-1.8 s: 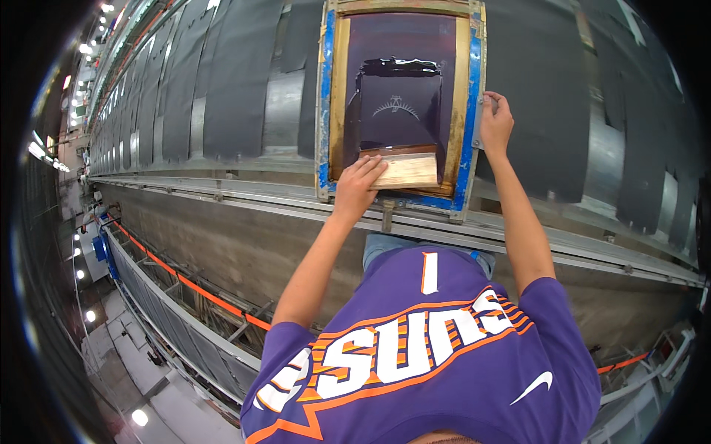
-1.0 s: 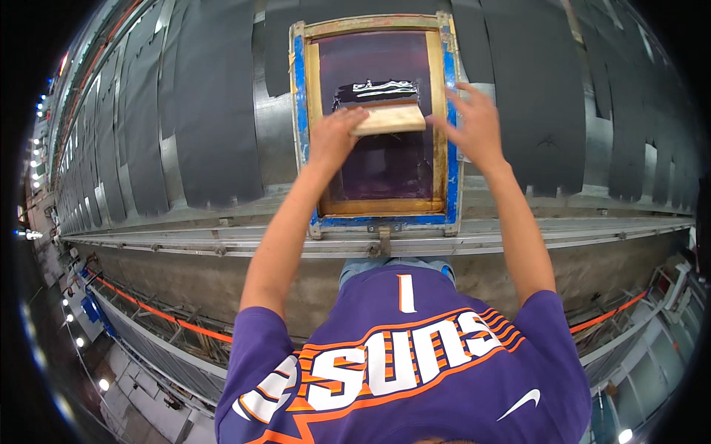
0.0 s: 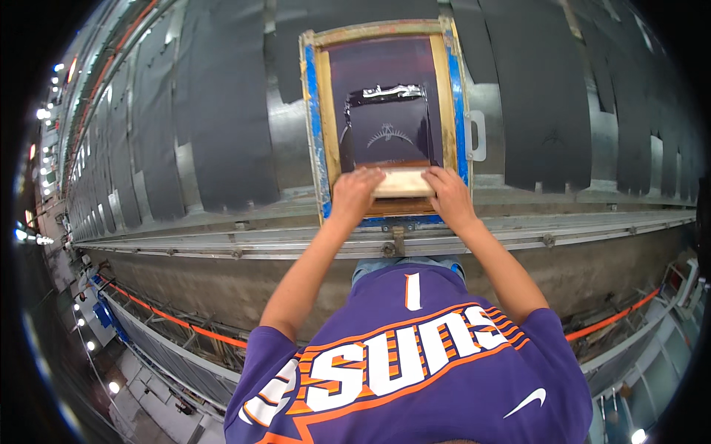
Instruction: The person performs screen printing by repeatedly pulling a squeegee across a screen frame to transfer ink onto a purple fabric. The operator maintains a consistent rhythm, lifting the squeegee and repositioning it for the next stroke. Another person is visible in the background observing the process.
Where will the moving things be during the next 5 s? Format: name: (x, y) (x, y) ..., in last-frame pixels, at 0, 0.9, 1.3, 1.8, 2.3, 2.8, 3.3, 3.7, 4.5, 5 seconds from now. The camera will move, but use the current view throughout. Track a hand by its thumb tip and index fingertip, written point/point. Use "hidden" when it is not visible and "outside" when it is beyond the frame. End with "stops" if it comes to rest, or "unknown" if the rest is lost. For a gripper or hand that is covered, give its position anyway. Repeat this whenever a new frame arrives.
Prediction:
wooden squeegee: (400, 182) (277, 204) (253, 223) (233, 146) (239, 172) (250, 202) (242, 213) (183, 218) (187, 214) (176, 200)
screen printing frame with blue tape: (388, 122) (266, 142) (250, 149) (239, 152) (239, 152) (239, 152) (250, 146) (185, 169) (180, 173) (174, 178)
left hand: (368, 187)/(381, 172) (265, 223)/(263, 204) (240, 235)/(242, 220) (222, 159)/(225, 143) (224, 180)/(230, 167) (235, 208)/(240, 196) (232, 225)/(229, 209) (181, 231)/(176, 219) (184, 231)/(179, 215) (169, 210)/(169, 200)
right hand: (431, 192)/(425, 171) (328, 111)/(330, 107) (299, 123)/(303, 119) (246, 153)/(248, 128) (261, 174)/(251, 162) (268, 206)/(267, 186) (280, 116)/(285, 111) (201, 152)/(205, 148) (196, 157)/(200, 152) (187, 169)/(190, 157)

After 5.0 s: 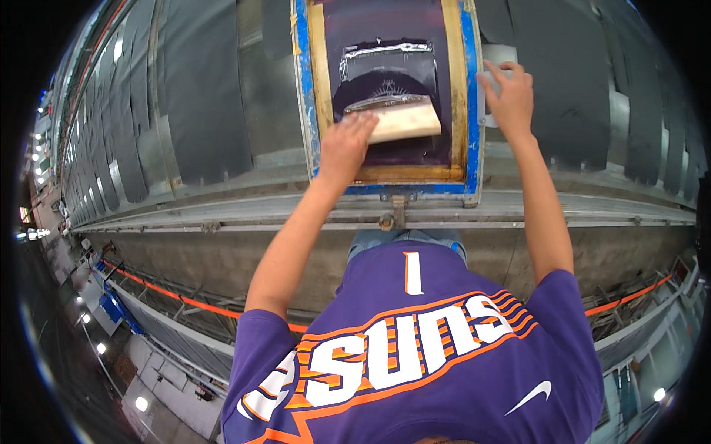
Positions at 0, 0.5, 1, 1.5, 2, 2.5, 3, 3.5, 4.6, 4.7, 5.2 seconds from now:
wooden squeegee: (396, 121) (396, 136) (403, 118) (400, 150) (272, 170) (264, 197) (245, 95) (247, 90) (219, 174) (196, 179) (166, 191)
screen printing frame with blue tape: (388, 83) (388, 79) (388, 79) (387, 84) (262, 104) (257, 109) (245, 110) (245, 110) (213, 117) (189, 128) (159, 150)
left hand: (361, 139)/(376, 119) (360, 140)/(378, 122) (370, 121)/(382, 106) (369, 167)/(384, 144) (259, 187)/(256, 169) (244, 204)/(249, 189) (228, 110)/(232, 93) (226, 108)/(233, 92) (212, 191)/(206, 174) (193, 195)/(187, 180) (162, 203)/(158, 192)
right hand: (475, 79)/(483, 65) (436, 145)/(429, 125) (444, 128)/(434, 108) (487, 68)/(489, 63) (336, 65)/(338, 63) (328, 75)/(332, 71) (275, 97)/(266, 77) (281, 94)/(267, 78) (256, 73)/(263, 68) (219, 92)/(226, 87) (174, 131)/(178, 127)

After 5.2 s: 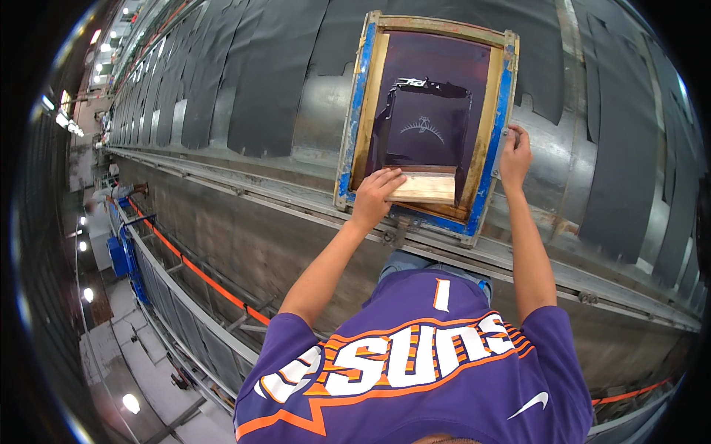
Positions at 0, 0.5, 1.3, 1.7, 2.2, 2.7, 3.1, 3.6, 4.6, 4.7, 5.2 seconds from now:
wooden squeegee: (420, 185) (421, 167) (428, 118) (422, 169) (424, 178) (357, 157) (349, 161) (340, 148) (342, 141) stops
screen printing frame with blue tape: (428, 121) (427, 123) (424, 121) (424, 121) (439, 121) (375, 92) (369, 93) (362, 96) (347, 97) stops
left hand: (389, 195)/(403, 178) (388, 167)/(407, 154) (393, 118)/(410, 109) (391, 160)/(406, 153) (391, 182)/(407, 166) (337, 173)/(341, 152) (326, 171)/(334, 154) (319, 154)/(329, 143) (318, 147)/(328, 138) stops
right hand: (512, 130)/(510, 127) (507, 131)/(509, 127) (461, 136)/(456, 118) (452, 183)/(450, 164) (519, 120)/(519, 117) (448, 88)/(451, 85) (434, 93)/(437, 89) (422, 104)/(433, 92) (257, 365)/(264, 357) (249, 364)/(259, 357) (242, 343)/(240, 334)

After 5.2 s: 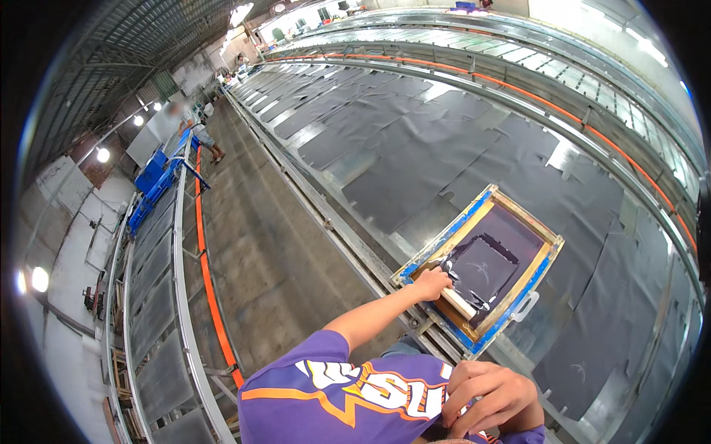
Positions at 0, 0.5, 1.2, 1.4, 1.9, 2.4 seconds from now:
wooden squeegee: (457, 299) (456, 300) (437, 297) (444, 281) (456, 296) (487, 257)
left hand: (437, 290)/(449, 289) (437, 290)/(451, 289) (416, 290)/(435, 285) (426, 280)/(436, 273) (439, 289)/(449, 287) (470, 253)/(479, 248)
right hand: (472, 438)/(458, 430) (538, 295)/(545, 288) (537, 294)/(537, 292) (537, 295)/(537, 293) (535, 301)/(535, 300) (523, 287)/(533, 275)

